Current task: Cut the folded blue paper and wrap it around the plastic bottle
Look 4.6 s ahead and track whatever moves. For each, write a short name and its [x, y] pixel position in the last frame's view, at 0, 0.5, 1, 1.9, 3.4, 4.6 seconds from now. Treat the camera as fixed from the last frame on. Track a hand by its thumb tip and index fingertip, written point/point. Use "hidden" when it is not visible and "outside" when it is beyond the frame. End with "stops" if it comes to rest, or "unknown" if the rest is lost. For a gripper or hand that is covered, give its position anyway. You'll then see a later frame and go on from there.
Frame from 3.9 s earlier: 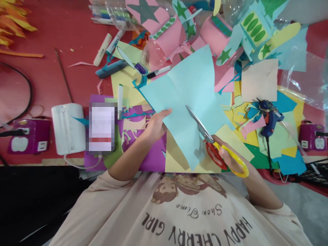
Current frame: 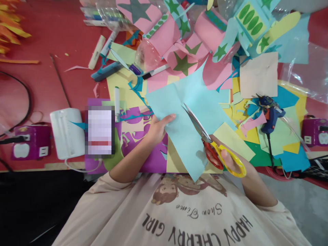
wide light blue paper sheet: [190, 109] [190, 111] [191, 111] [192, 111] [205, 110] [199, 99]
left hand: [176, 116]/[171, 105] [178, 119]/[175, 109] [179, 120]/[178, 116] [178, 119]/[174, 108] [179, 115]/[177, 112] [174, 112]/[170, 110]

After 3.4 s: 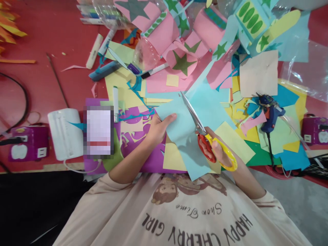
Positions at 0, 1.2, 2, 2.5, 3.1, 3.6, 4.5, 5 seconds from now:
red and yellow scissors: hidden [205, 131] [231, 94] [230, 96] [224, 80] stops
wide light blue paper sheet: [205, 109] [198, 98] [198, 98] [198, 99] [153, 65] [201, 107] [205, 106] [205, 106]
narrow light blue paper strip: [182, 135] [182, 135] [163, 122] stops
clear plastic bottle: [107, 12] [107, 12] [107, 12] [107, 12] [107, 12] [107, 12] [119, 12] [136, 62]
left hand: [179, 115]/[176, 112] [173, 112]/[169, 109] [139, 89]/[121, 74] [173, 88]/[178, 83] [108, 91]/[103, 75] unknown

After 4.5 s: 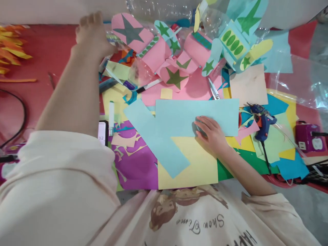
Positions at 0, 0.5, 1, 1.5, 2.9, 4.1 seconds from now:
wide light blue paper sheet: [197, 118] [197, 118] [197, 118] [197, 118] [206, 118] [206, 118]
clear plastic bottle: [117, 38] [132, 79] [146, 120] [177, 118] [185, 108] [184, 105]
right hand: [198, 130]/[193, 124] [198, 130]/[193, 125] [201, 129]/[197, 126] [197, 133]/[194, 121] [195, 123]/[195, 101] [195, 123]/[193, 103]

